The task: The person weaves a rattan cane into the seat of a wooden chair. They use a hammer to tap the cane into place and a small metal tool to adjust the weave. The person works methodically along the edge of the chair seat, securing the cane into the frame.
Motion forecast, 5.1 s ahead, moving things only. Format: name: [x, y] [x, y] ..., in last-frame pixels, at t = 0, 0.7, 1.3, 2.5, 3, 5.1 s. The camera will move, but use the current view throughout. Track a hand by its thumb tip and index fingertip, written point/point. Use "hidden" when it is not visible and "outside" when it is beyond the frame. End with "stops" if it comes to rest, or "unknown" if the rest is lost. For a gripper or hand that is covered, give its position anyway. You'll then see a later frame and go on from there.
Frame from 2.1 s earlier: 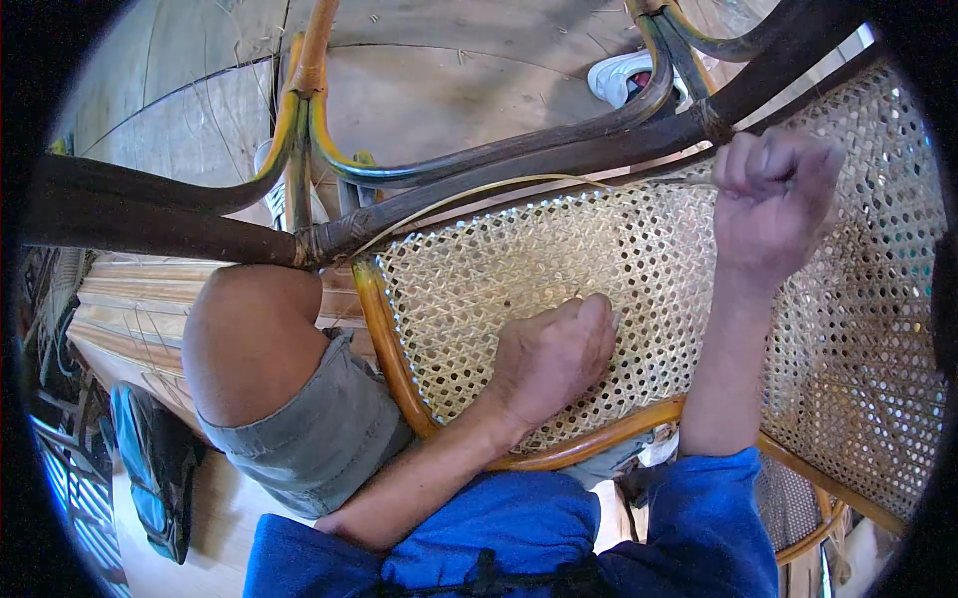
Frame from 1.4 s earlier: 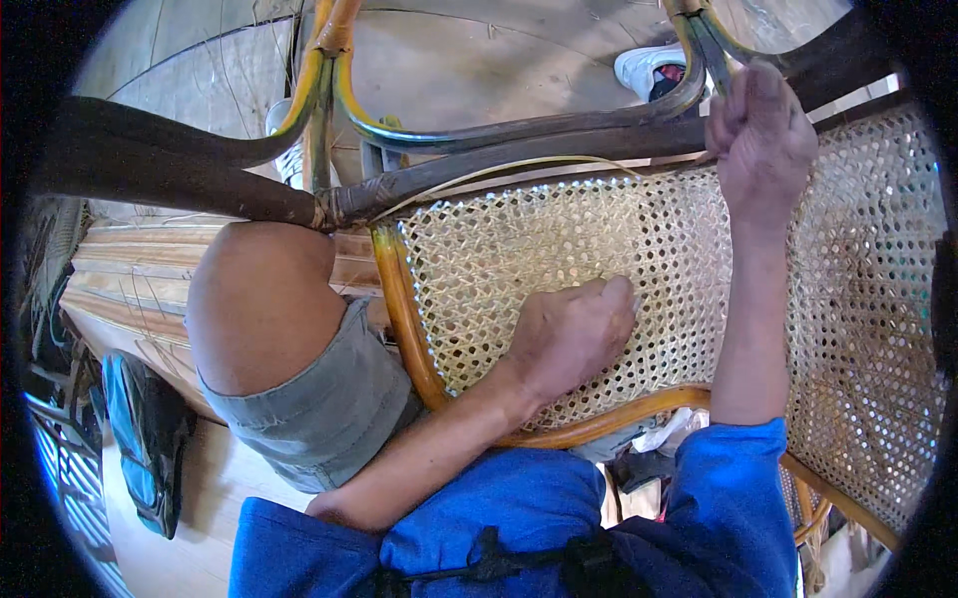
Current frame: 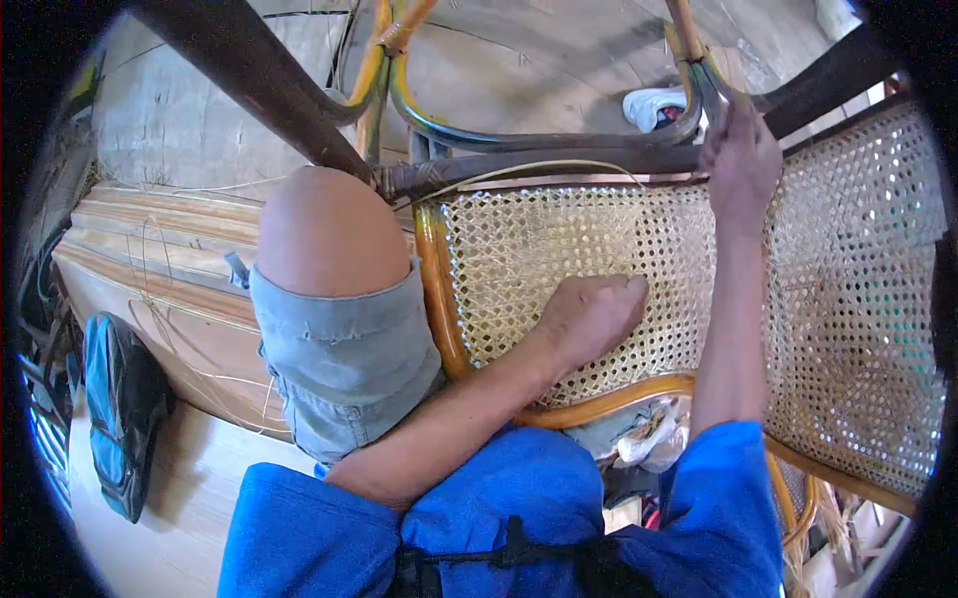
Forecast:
left hand: [636, 307]/[626, 303] [637, 274]/[627, 259] [657, 191]/[651, 170] [631, 214]/[659, 250] [574, 173]/[655, 232] [657, 358]/[646, 358]
right hand: [740, 92]/[721, 128] [682, 357]/[676, 348] [683, 350]/[676, 342] [602, 434]/[610, 430] [641, 281]/[645, 268] [601, 439]/[608, 434]

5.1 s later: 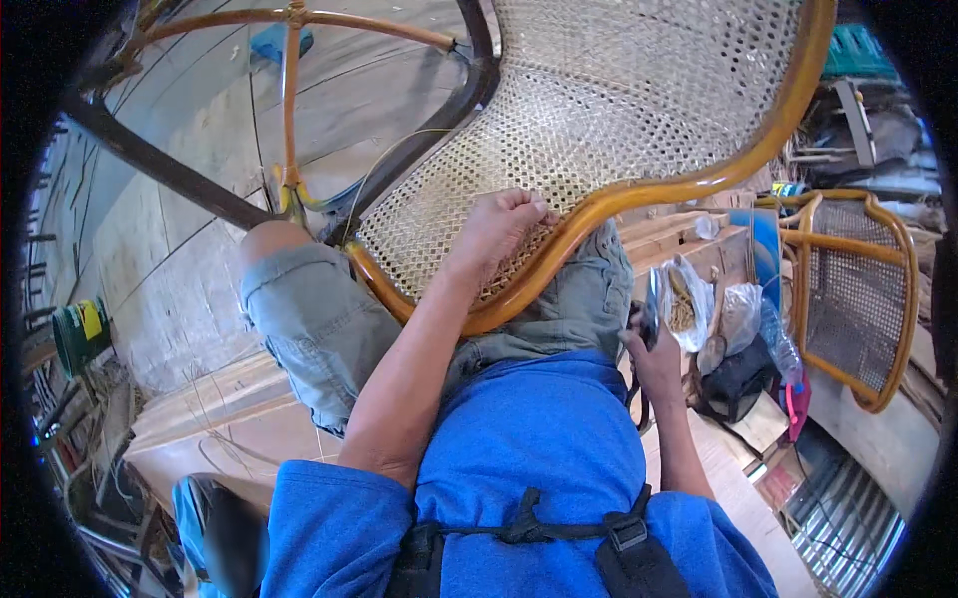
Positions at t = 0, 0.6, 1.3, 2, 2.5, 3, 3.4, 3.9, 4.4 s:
small metal cutting tool: [648, 317] [577, 230] [656, 291] hidden hidden hidden hidden hidden hidden
right hand: [624, 331]/[635, 327] [566, 249]/[587, 257] [640, 309]/[648, 314] [568, 208]/[563, 209] [557, 180]/[558, 186] [493, 105]/[496, 104] [494, 109]/[495, 108] [489, 107]/[486, 97] [492, 108]/[494, 103]

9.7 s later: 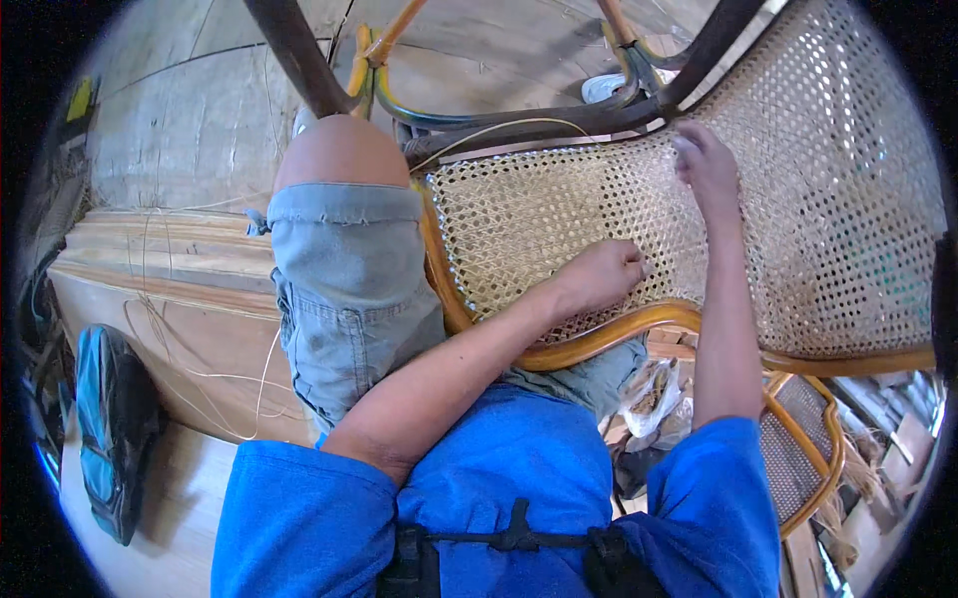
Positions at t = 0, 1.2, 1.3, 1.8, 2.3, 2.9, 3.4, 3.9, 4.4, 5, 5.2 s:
hammer with dark blue grip: hidden [653, 434] [671, 411] [695, 248] [668, 224] [670, 217] [665, 222] [665, 221] [676, 262] [668, 268] [688, 263]
left hand: [645, 268]/[633, 271] [592, 184]/[622, 218] [604, 210]/[615, 216] [617, 235]/[622, 239] [624, 245]/[627, 248] [621, 242]/[626, 246] [621, 244]/[627, 247] [623, 245]/[623, 249] [617, 204]/[609, 197] [573, 83]/[574, 93] [522, 76]/[533, 83]
right hand: [677, 140]/[674, 132] [691, 425]/[682, 409] [715, 376]/[706, 367] [682, 256]/[692, 253] [663, 205]/[672, 214] [661, 204]/[669, 211] [655, 209]/[666, 221] [656, 206]/[665, 216] [674, 271]/[685, 258] [661, 278]/[670, 271] [675, 282]/[686, 274]

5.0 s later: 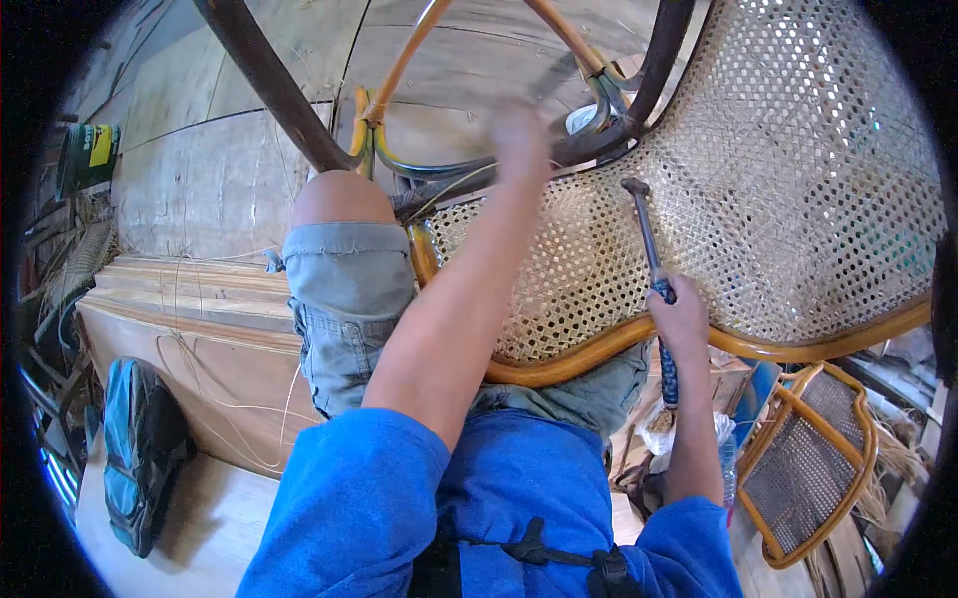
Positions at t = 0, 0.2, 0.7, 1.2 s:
hammer with dark blue grip: [659, 284] [677, 276] [672, 263] [653, 246]
thin rattan cane strip: [472, 175] [472, 175] [472, 175] [489, 155]
left hand: [547, 122]/[550, 130] [497, 122]/[507, 127] [598, 239]/[586, 245] [557, 175]/[556, 178]
right hand: [652, 294]/[662, 286] [666, 296]/[677, 286] [658, 267]/[665, 270] [645, 258]/[652, 257]

